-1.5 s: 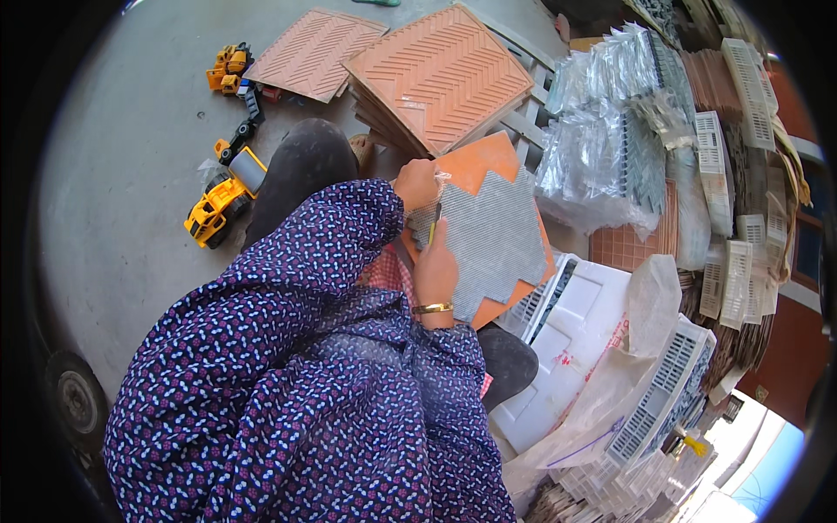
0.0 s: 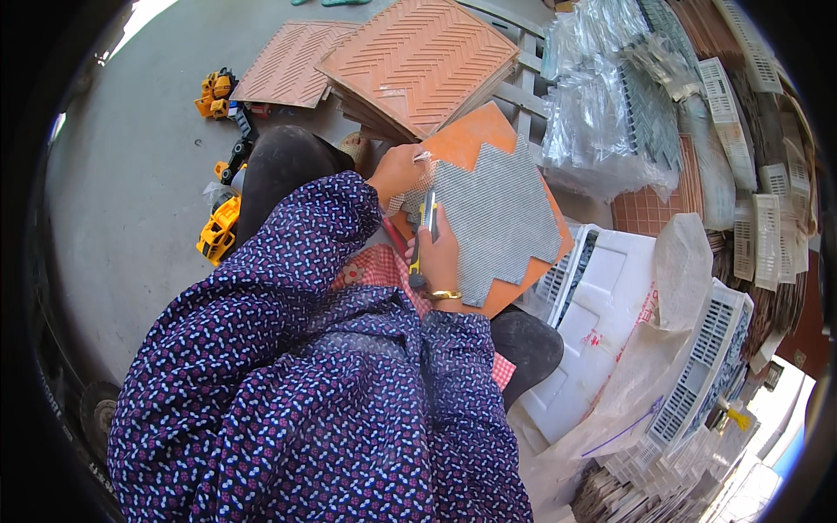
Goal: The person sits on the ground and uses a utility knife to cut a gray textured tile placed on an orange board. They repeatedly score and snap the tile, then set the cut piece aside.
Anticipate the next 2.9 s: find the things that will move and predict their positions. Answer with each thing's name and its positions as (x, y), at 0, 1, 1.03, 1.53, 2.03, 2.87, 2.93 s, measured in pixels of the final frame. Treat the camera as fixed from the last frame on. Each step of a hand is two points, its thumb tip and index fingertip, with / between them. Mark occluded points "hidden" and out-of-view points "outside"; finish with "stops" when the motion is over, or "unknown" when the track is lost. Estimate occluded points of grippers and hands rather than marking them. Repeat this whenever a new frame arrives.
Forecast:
yellow and black utility knife: (425, 233) (391, 218) (394, 219) (398, 216) (378, 214) (449, 237) (448, 220)
white mesh scrap: (418, 180) (396, 172) (395, 170) (403, 168) (389, 159) (222, 171) (221, 182)
left hand: (426, 163)/(423, 157) (405, 156)/(403, 156) (405, 155)/(403, 155) (411, 155)/(408, 155) (402, 141)/(398, 141) (210, 151)/(207, 156) (225, 175)/(216, 180)
right hand: (423, 229)/(438, 204) (391, 226)/(413, 201) (392, 226)/(414, 202) (393, 223)/(413, 199) (371, 231)/(391, 202) (441, 221)/(461, 193) (444, 221)/(464, 193)

